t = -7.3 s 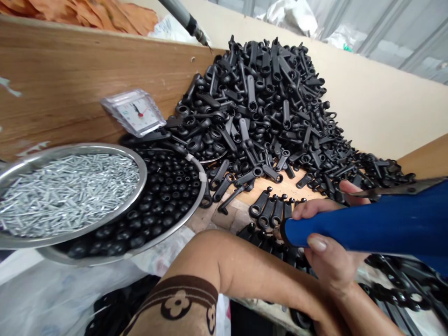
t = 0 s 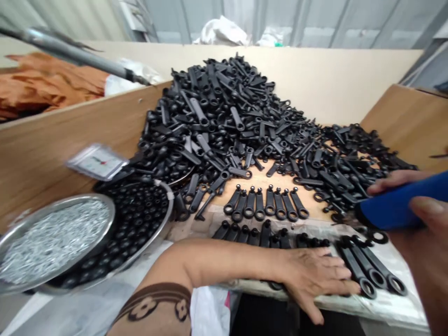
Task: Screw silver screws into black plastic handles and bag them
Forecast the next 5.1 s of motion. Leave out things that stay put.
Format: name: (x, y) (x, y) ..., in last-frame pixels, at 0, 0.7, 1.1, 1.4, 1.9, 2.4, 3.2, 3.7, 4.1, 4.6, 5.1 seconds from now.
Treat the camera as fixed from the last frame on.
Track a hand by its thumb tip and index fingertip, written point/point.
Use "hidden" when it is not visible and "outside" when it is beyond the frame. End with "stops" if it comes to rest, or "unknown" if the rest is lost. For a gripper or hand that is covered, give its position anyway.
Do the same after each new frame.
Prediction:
blue electric screwdriver: (410, 203) outside outside stops
bunch of black plastic handles: (237, 234) (237, 234) (237, 234) (237, 234) (234, 247) (239, 260) outside outside outside hidden hidden
left hand: (324, 330)/(357, 291) (403, 299)/(413, 289) (209, 82)/(248, 82) (239, 226)/(238, 214) (225, 248)/(220, 226) (235, 250)/(234, 223) outside/(211, 327) outside outside outside (255, 305)/(265, 292)

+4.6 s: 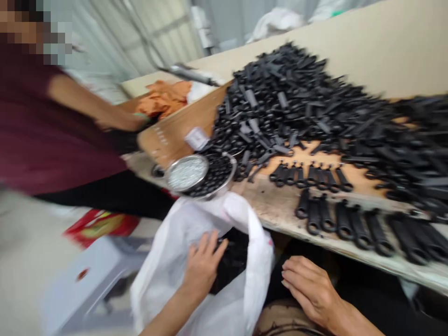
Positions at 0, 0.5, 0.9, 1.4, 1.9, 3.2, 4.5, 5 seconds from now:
black plastic handle: (303, 203) (303, 203) (305, 199) (294, 200) (266, 200) (264, 197) stops
left hand: (211, 256)/(226, 244) (292, 229)/(301, 224) (300, 213)/(304, 208) (285, 211)/(289, 200) (262, 211)/(263, 199) (265, 207)/(265, 200) stops
right hand: (294, 281)/(285, 279) (380, 259)/(372, 251) (372, 248)/(367, 240) (341, 214)/(333, 208) (306, 194)/(302, 198) (272, 182)/(268, 183) (291, 192)/(290, 196) (298, 181)/(296, 186)

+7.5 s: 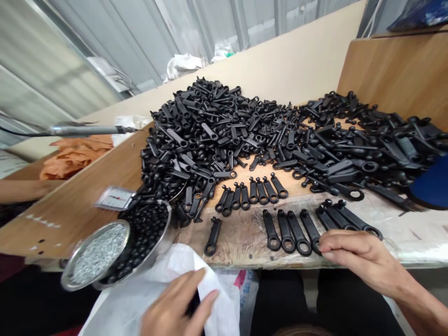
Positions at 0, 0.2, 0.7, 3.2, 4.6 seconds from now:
black plastic handle: (285, 231) (285, 231) (285, 231) (280, 223) (286, 232)
right hand: (328, 252)/(323, 261) (343, 263)/(335, 267) (331, 264)/(327, 276) unknown

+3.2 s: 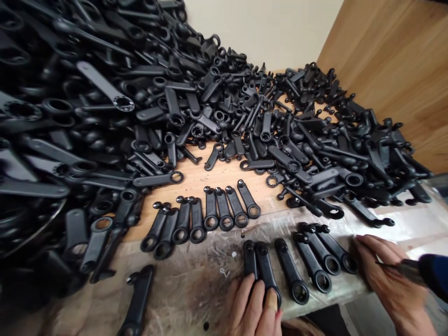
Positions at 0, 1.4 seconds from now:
black plastic handle: (250, 263) (260, 284)
black plastic handle: (267, 272) (276, 293)
left hand: (274, 305)/(273, 294) (269, 304)/(267, 286)

